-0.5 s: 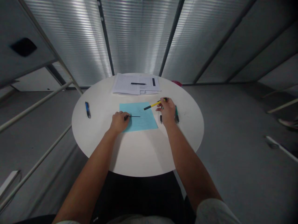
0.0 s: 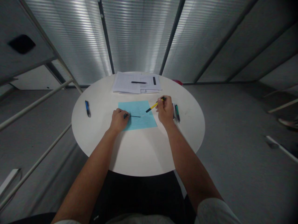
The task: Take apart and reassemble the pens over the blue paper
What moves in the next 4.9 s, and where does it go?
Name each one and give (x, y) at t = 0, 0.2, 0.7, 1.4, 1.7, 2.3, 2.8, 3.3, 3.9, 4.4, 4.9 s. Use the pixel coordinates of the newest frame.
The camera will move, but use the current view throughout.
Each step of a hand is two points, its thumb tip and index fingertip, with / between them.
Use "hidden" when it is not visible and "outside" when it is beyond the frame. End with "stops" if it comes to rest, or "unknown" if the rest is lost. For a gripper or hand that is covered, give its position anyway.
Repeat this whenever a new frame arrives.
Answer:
yellow and black pen: (155, 105) (154, 103) (146, 110) (146, 111) (146, 111) (146, 111) (145, 107) (145, 114) (146, 111) (139, 112) (139, 113)
thin black ink refill: (134, 116) (134, 116) (138, 114) (141, 112) stops
right hand: (159, 99)/(159, 99) (158, 100)/(160, 99) (145, 116)/(143, 112) (151, 109)/(148, 107) (153, 109)/(149, 108) (154, 108)/(151, 106) (149, 109)/(149, 109) (146, 116)/(143, 114) (135, 113)/(141, 110) (139, 112)/(141, 118) (138, 113)/(140, 118)

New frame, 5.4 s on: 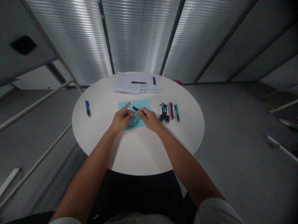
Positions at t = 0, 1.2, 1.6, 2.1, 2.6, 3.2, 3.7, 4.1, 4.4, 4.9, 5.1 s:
left hand: (134, 116)/(133, 106) (122, 104)/(124, 107) (125, 106)/(126, 108) (131, 119)/(131, 118) (131, 125)/(132, 123) (124, 106)/(125, 107) (128, 107)/(126, 109) (129, 109)/(128, 111) (130, 109)/(131, 111) (124, 112)/(122, 106) (123, 114)/(124, 108)
right hand: (138, 112)/(138, 115) (139, 112)/(138, 114) (138, 113)/(138, 114) (145, 105)/(144, 105) (140, 112)/(139, 110) (139, 114)/(137, 112) (138, 115)/(136, 113) (137, 116)/(136, 114) (136, 115)/(135, 114) (140, 108)/(140, 108) (140, 110)/(139, 110)

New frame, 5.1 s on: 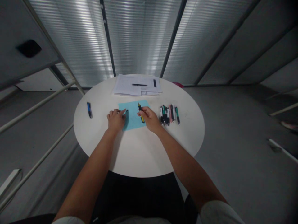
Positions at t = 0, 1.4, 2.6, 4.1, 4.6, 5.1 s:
yellow and black pen: (141, 113) (141, 116) (141, 116) (158, 110) (145, 102) (133, 102)
small silver pen tip: (126, 110) (133, 116) (129, 114) hidden hidden hidden
left hand: (124, 116)/(125, 109) (133, 115)/(132, 117) (130, 113)/(129, 113) (125, 116)/(125, 112) stops
right hand: (140, 112)/(140, 112) (142, 117)/(139, 116) (145, 113)/(144, 111) (170, 96)/(166, 106) (148, 90)/(145, 100) (130, 98)/(130, 108)

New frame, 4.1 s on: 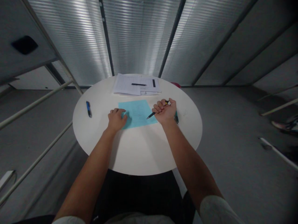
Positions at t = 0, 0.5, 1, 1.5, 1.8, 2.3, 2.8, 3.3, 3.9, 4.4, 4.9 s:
yellow and black pen: (158, 110) (146, 102) (133, 102) (150, 101) (162, 105) (152, 107) (161, 107) (160, 107) (162, 110) stops
blue and black pen: (88, 109) (88, 109) (88, 109) (88, 109) (88, 109) (88, 109) (88, 109) (96, 106) (141, 112) (139, 112) (138, 112)
left hand: (125, 116)/(125, 112) (127, 117)/(125, 113) (127, 117)/(125, 113) (127, 117)/(126, 113) (128, 117)/(125, 113) (128, 117)/(125, 113) (115, 111)/(116, 108) (97, 111)/(96, 111) (132, 114)/(131, 113) (128, 110)/(127, 113) (127, 110)/(127, 110)
right hand: (170, 96)/(166, 105) (148, 90)/(145, 100) (130, 98)/(130, 108) (149, 87)/(147, 95) (165, 91)/(160, 98) (155, 111)/(151, 109) (158, 112)/(159, 110) (158, 110)/(156, 108) (150, 107)/(149, 109) (148, 108)/(148, 111) (148, 109)/(149, 109)

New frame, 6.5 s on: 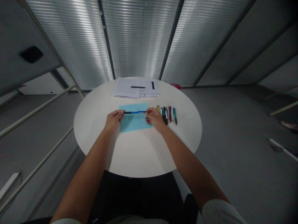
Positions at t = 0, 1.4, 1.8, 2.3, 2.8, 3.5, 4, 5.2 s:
blue and black pen: (136, 113) (138, 113) (138, 114) (138, 124) (142, 121) (150, 116) (148, 113) (147, 117)
thin dark ink refill: hidden hidden hidden hidden (131, 122) (128, 110) (129, 113) (134, 113)
left hand: (124, 111)/(125, 112) (126, 114)/(126, 115) (126, 114)/(126, 115) (127, 114)/(127, 116) (125, 121)/(129, 117) (121, 113)/(122, 113) (122, 114)/(123, 115) (125, 114)/(125, 115)
right hand: (145, 113)/(147, 112) (146, 112)/(146, 109) (146, 111)/(144, 112) (138, 123)/(138, 118) (140, 122)/(140, 122) (152, 121)/(151, 116) (151, 116)/(150, 111) (145, 121)/(142, 117)

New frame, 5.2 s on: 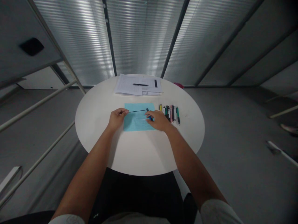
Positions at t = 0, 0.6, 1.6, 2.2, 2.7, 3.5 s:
blue and black pen: (150, 116) (150, 115) (150, 115) (145, 117) (143, 113) (142, 116)
thin dark ink refill: (137, 111) (145, 113) (144, 114) (141, 111) stops
left hand: (128, 112)/(128, 112) (127, 112)/(128, 112) (107, 105)/(115, 104) (117, 108)/(119, 107) (137, 117)/(137, 117) (134, 115)/(134, 116)
right hand: (148, 120)/(145, 115) (148, 115)/(148, 116) (149, 115)/(152, 115) (143, 119)/(143, 117) (137, 113)/(139, 112) (138, 116)/(137, 113)

